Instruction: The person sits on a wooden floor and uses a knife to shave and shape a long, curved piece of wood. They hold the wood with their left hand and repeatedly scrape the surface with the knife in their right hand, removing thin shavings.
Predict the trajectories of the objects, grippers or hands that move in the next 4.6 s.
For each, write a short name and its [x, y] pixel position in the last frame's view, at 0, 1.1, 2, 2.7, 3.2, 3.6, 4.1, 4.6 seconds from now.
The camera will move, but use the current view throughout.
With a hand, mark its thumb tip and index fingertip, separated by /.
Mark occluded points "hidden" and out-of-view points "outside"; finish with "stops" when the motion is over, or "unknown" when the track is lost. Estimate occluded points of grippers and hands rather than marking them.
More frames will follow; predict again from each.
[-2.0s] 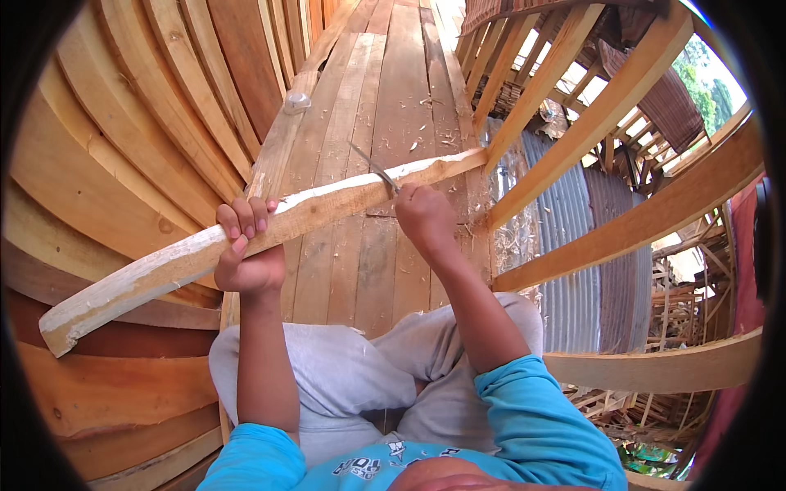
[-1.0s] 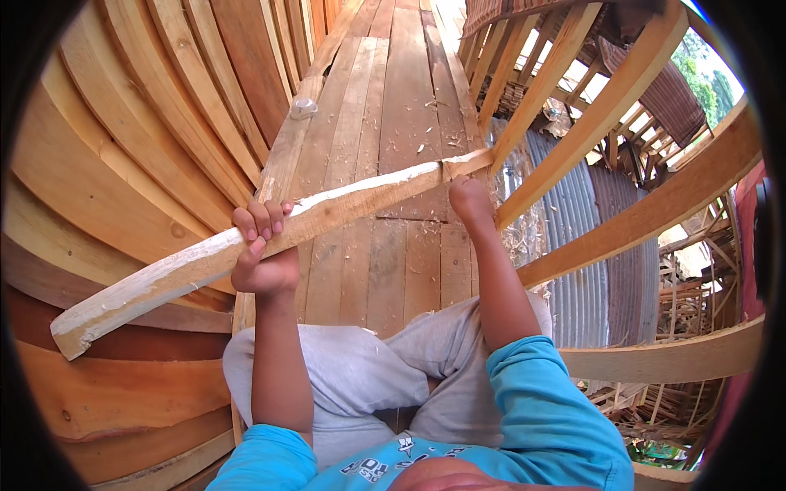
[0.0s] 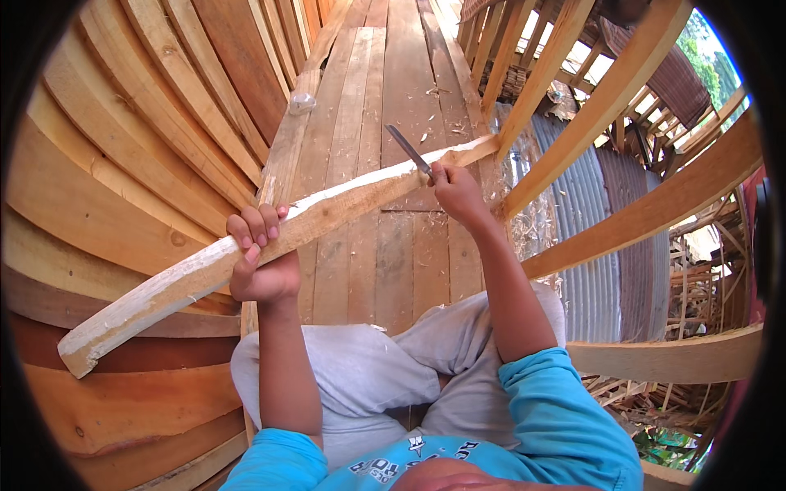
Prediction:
long curved piece of wood: [292, 225] [302, 222] [297, 220] [306, 219] [309, 216] [305, 220] stops
knife with dark handle: [420, 163] [412, 162] [431, 170] [516, 146] [543, 153] [512, 202] [422, 256] [420, 277]
right hand: [435, 169]/[433, 184] [413, 168]/[428, 197] [425, 162]/[445, 190] [516, 149]/[528, 177] [536, 156]/[535, 161] [513, 216]/[517, 207] [436, 272]/[435, 260] [417, 245]/[413, 234]

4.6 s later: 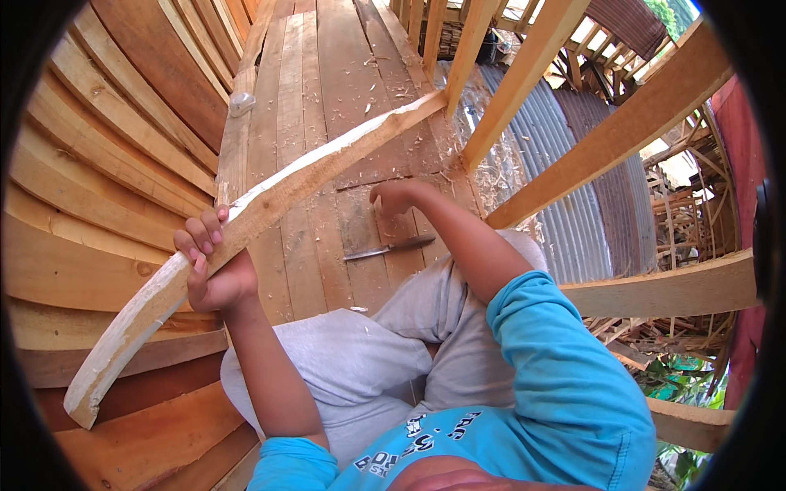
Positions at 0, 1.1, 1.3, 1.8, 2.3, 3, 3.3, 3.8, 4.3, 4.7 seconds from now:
right hand: [383, 217]/[377, 207] [416, 171]/[416, 165] [410, 174]/[411, 165] [393, 179]/[401, 178] [406, 180]/[407, 177] [428, 186]/[427, 186] [470, 176]/[478, 177] [399, 176]/[397, 157] [420, 158]/[428, 143] [403, 252]/[406, 236]

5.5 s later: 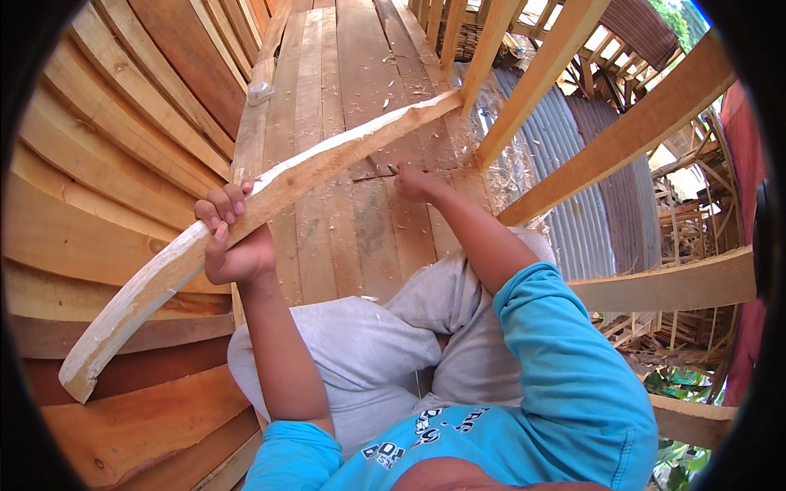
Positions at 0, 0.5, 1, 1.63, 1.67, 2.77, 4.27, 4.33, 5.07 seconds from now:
long curved piece of wood: [268, 196] [265, 196] [269, 195] [267, 195] [265, 195] [271, 189] [263, 199] [259, 201] [250, 206]
knife with dark handle: [393, 169] [373, 170] [401, 158] [456, 170] [455, 170] [440, 139] [380, 219] [379, 213] [371, 242]
right hand: [399, 178]/[398, 175] [390, 180]/[379, 167] [416, 168]/[416, 165] [445, 194]/[444, 201] [444, 195]/[443, 203] [441, 162]/[449, 155] [407, 222]/[408, 226] [407, 211]/[406, 212] [394, 223]/[390, 225]

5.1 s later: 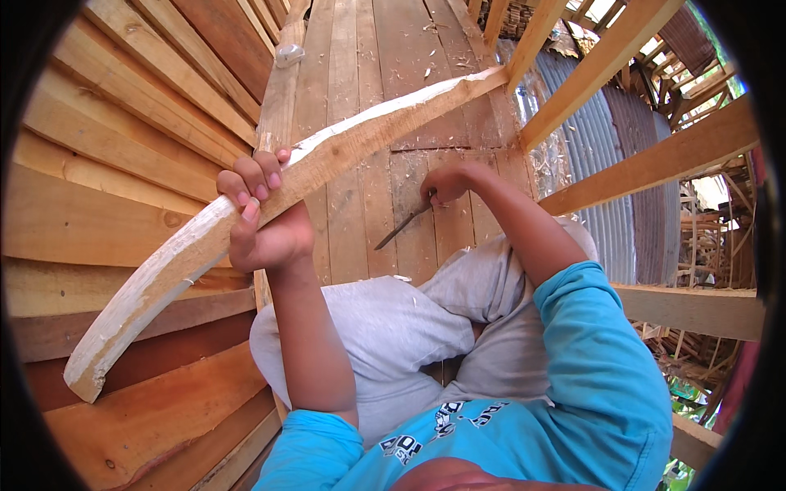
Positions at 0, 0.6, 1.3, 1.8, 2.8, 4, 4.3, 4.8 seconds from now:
long curved piece of wood: [292, 174] [300, 164] [309, 165] [306, 162] [315, 163] [308, 171] [313, 165] [316, 165]
knife with dark handle: [411, 217] [436, 129] [442, 157] [512, 117] [396, 109] [407, 109] [415, 97] [426, 94]
left hand: [255, 216]/[243, 205] [260, 197]/[244, 191] [261, 192]/[243, 194] [255, 208]/[244, 196] [261, 222]/[244, 214] stops
right hand: [436, 199]/[431, 200] [446, 142]/[443, 140] [459, 158]/[465, 160] [531, 129]/[534, 122] [432, 107]/[439, 139] [434, 104]/[442, 136] [450, 101]/[451, 127] [451, 99]/[456, 123]

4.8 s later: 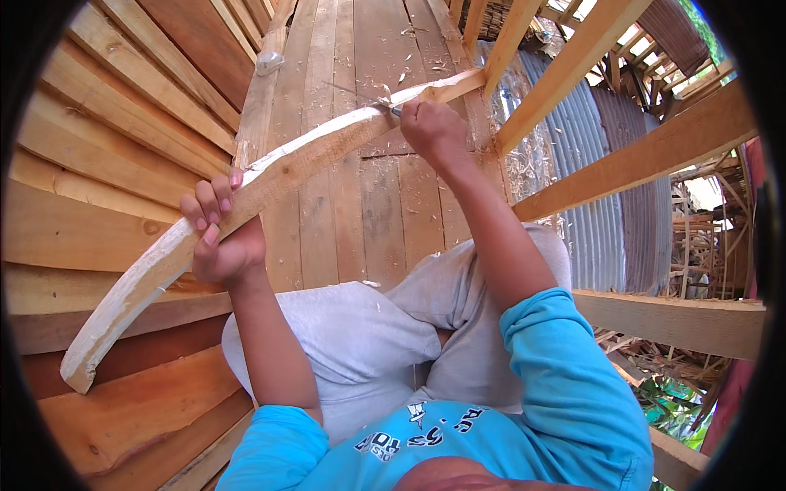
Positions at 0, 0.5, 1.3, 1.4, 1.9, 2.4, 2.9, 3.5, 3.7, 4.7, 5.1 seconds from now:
long curved piece of wood: [263, 184] [255, 189] [259, 185] [263, 181] [259, 182] [257, 187] [260, 184] [234, 199] [239, 197] [245, 196] [250, 194]
knife with dark handle: [381, 104] [342, 133] [437, 100] [455, 103] [439, 101] [364, 122] [327, 135] [357, 126] [475, 108] [401, 101] [405, 118]
left hand: [215, 236]/[201, 227] [210, 240]/[197, 231] [214, 235]/[201, 229] [216, 234]/[203, 225] [213, 238]/[202, 228] [210, 241]/[199, 232] [210, 237]/[200, 229] [213, 232]/[203, 221] [230, 228]/[215, 213] [189, 212]/[203, 206] [201, 228]/[207, 220]
right hand: [405, 107]/[412, 130] [387, 116]/[399, 142] [451, 104]/[451, 117] [462, 103]/[460, 115] [454, 100]/[453, 118] [398, 115]/[405, 140] [368, 127]/[379, 156] [396, 119]/[404, 138] [488, 114]/[491, 128] [409, 104]/[419, 130] [421, 114]/[426, 143]

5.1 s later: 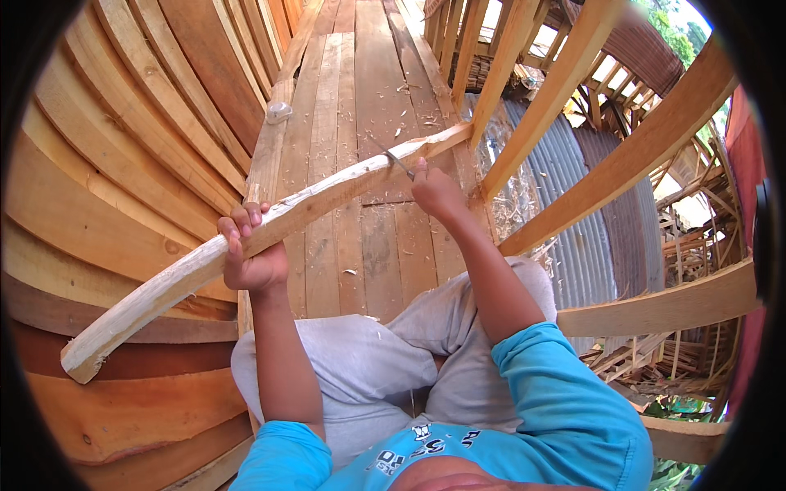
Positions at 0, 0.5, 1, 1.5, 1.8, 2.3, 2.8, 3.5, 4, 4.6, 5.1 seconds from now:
knife with dark handle: [403, 167] [364, 168] [455, 154] [457, 149] [417, 141] [405, 142] [413, 143] [410, 146] [420, 142] [429, 141] [424, 146]
left hand: [232, 244]/[235, 239] [233, 248]/[232, 249] [246, 241]/[241, 239] [236, 272]/[233, 263] [230, 230]/[225, 221] [236, 248]/[228, 235] [235, 253]/[226, 238] stops
right hand: [416, 163]/[420, 189] [391, 168]/[396, 189] [460, 157]/[464, 170] [443, 139]/[446, 157] [425, 150]/[429, 173] [406, 151]/[415, 177] [414, 147]/[430, 167] [420, 146]/[430, 169] [421, 145]/[430, 166] [431, 143]/[436, 164] [425, 149]/[428, 169]

